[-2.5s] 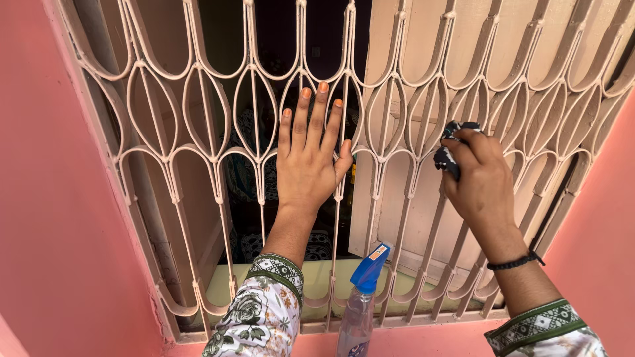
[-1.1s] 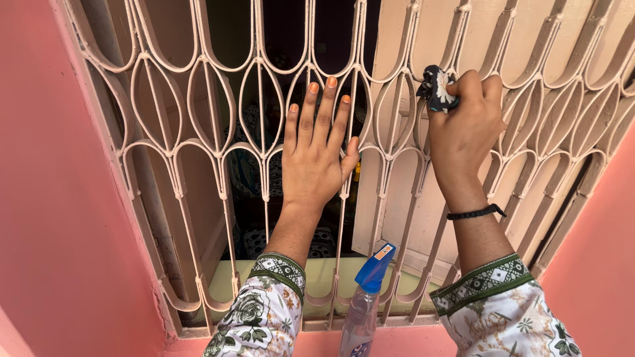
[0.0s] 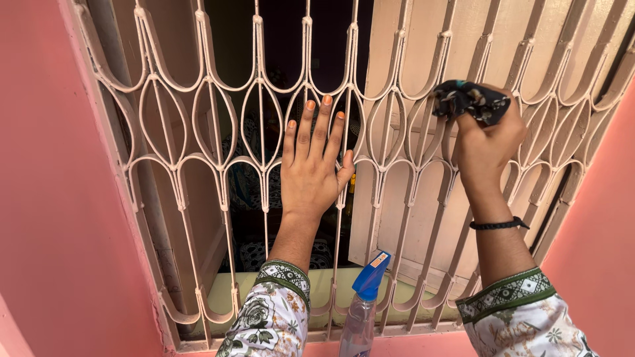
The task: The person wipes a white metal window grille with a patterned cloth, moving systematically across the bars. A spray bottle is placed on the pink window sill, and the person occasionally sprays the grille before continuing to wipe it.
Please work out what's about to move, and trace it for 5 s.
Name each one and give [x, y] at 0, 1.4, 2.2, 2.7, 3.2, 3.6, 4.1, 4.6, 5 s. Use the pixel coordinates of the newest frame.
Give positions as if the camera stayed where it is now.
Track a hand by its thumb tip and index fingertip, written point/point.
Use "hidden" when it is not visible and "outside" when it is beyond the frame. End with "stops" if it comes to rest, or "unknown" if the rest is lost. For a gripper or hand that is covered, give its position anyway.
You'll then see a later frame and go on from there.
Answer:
dark floral patterned cloth: [470, 102] [434, 112] [473, 104] [510, 74] [454, 93] [553, 118] [460, 162] [466, 134] [507, 141]
right hand: [460, 103]/[472, 90] [432, 121]/[450, 119] [458, 117]/[465, 116] [492, 69]/[514, 56] [454, 98]/[464, 94] [542, 109]/[556, 96] [477, 181]/[464, 146] [474, 137]/[476, 117] [520, 148]/[520, 118]

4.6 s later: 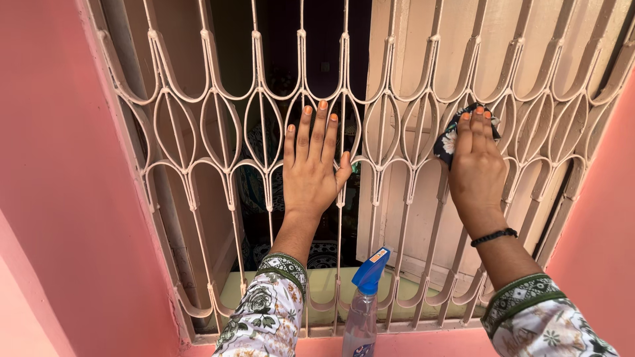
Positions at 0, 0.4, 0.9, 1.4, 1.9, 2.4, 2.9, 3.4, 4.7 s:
dark floral patterned cloth: [458, 136] [496, 142] [476, 162] [572, 98] [519, 168] [533, 106] [576, 117] [545, 137] [583, 142]
left hand: [345, 152]/[332, 112] [346, 154]/[338, 113] [339, 156]/[333, 116] [468, 121]/[459, 65] [471, 124]/[473, 81] [464, 120]/[476, 80] [470, 123]/[487, 80] [474, 125]/[491, 83] [463, 132]/[478, 91]
right hand: [466, 138]/[467, 119] [509, 148]/[507, 120] [488, 162]/[485, 134] [590, 110]/[591, 91] [536, 185]/[526, 157] [534, 116]/[551, 115] [585, 129]/[591, 116] [548, 155]/[559, 152] [596, 149]/[602, 145]

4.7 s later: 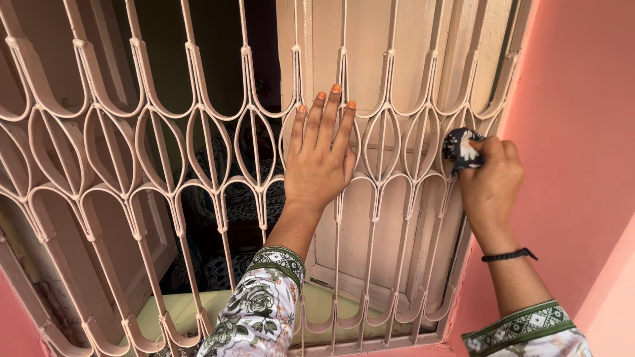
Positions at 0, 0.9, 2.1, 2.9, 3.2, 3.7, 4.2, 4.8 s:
dark floral patterned cloth: [462, 149] [449, 223] [430, 207] [386, 145] [386, 135] [374, 151] [375, 134] [375, 133]
left hand: [345, 144]/[351, 103] [345, 146]/[353, 102] [371, 160]/[368, 114] [365, 167]/[352, 119] [365, 167]/[348, 118] [361, 164]/[346, 118] [361, 163]/[347, 119] [359, 170]/[344, 116]
right hand: [473, 155]/[477, 152] [443, 229]/[447, 229] [439, 221]/[437, 205] [384, 162]/[393, 157] [400, 149]/[404, 137] [381, 168]/[386, 162] [371, 146]/[382, 154] [366, 138]/[384, 153]

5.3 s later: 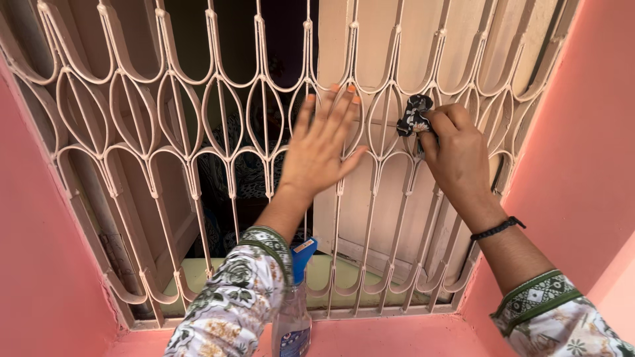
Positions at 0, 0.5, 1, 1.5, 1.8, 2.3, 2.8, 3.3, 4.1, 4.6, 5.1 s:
dark floral patterned cloth: [415, 117] [395, 131] [381, 111] [375, 134] [352, 117] [364, 111] [350, 102] [351, 126] [353, 115] [338, 95] [338, 125]
left hand: [362, 149]/[352, 97] [348, 148]/[343, 104] [345, 153]/[341, 111] [323, 159]/[335, 116] [323, 163]/[334, 120] [325, 168]/[331, 124] [326, 162]/[332, 121] [328, 163]/[332, 124] [337, 165]/[333, 123] [329, 166]/[328, 123] [323, 168]/[326, 126]
right hand: [423, 130]/[428, 119] [394, 146]/[403, 147] [388, 124]/[397, 126] [378, 147]/[387, 149] [358, 127]/[367, 130] [366, 130]/[372, 127] [362, 117]/[365, 108] [355, 143]/[361, 145] [355, 133]/[361, 134] [348, 112]/[355, 108] [338, 148]/[345, 149]

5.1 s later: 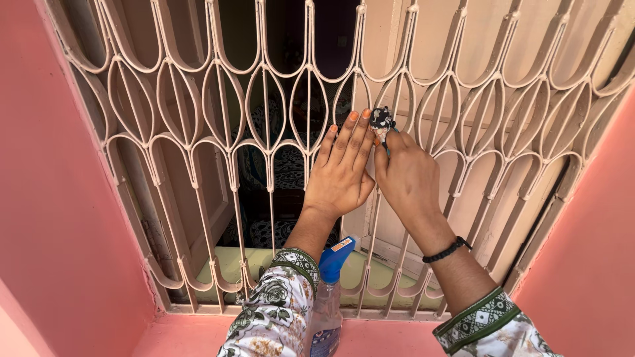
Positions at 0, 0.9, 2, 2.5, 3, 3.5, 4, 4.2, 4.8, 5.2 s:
dark floral patterned cloth: [382, 122] [374, 101] [374, 125] [350, 127] [353, 98] [332, 93] [329, 124] [321, 138] [341, 125] [348, 94]
left hand: [362, 167]/[369, 122] [308, 126]/[292, 83] [309, 132]/[295, 89] [309, 132]/[294, 90] [309, 132]/[295, 91] [308, 132]/[292, 90] [306, 135]/[292, 94] [298, 145]/[281, 102] [303, 125]/[278, 62] [323, 122]/[300, 64]
right hand: [381, 147]/[388, 148] [374, 116]/[378, 126] [382, 135]/[388, 129] [352, 148]/[364, 155] [353, 114]/[365, 125] [341, 109]/[348, 107] [337, 144]/[344, 150] [336, 148]/[343, 146] [350, 143]/[356, 140] [363, 100]/[365, 80]

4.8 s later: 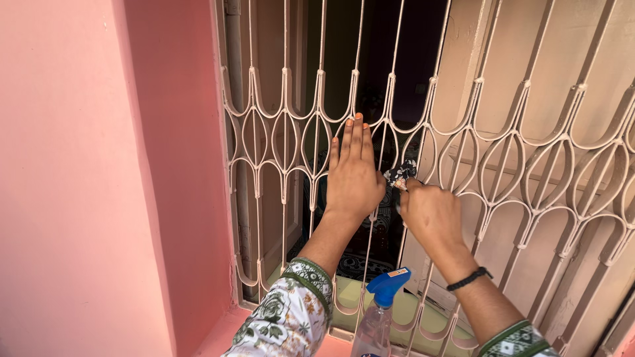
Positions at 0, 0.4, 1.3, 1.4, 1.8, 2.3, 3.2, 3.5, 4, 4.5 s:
dark floral patterned cloth: [401, 176] [410, 153] [407, 151] [405, 164] [405, 160] [387, 156] [392, 156] [387, 165] [379, 144] [383, 166]
left hand: [370, 171]/[360, 125] [386, 171]/[376, 127] [372, 160]/[373, 126] [371, 160]/[373, 124] [365, 162]/[371, 123] [364, 171]/[371, 135] [362, 172]/[372, 148] [363, 173]/[373, 147] [365, 175]/[370, 147] [365, 177]/[370, 151]
right hand: [406, 190]/[412, 189] [421, 158]/[425, 143] [410, 168]/[419, 154] [411, 177]/[417, 163] [415, 171]/[418, 163] [396, 167]/[398, 159] [399, 168]/[402, 160] [392, 178]/[396, 175] [383, 157]/[387, 149] [394, 171]/[399, 168]

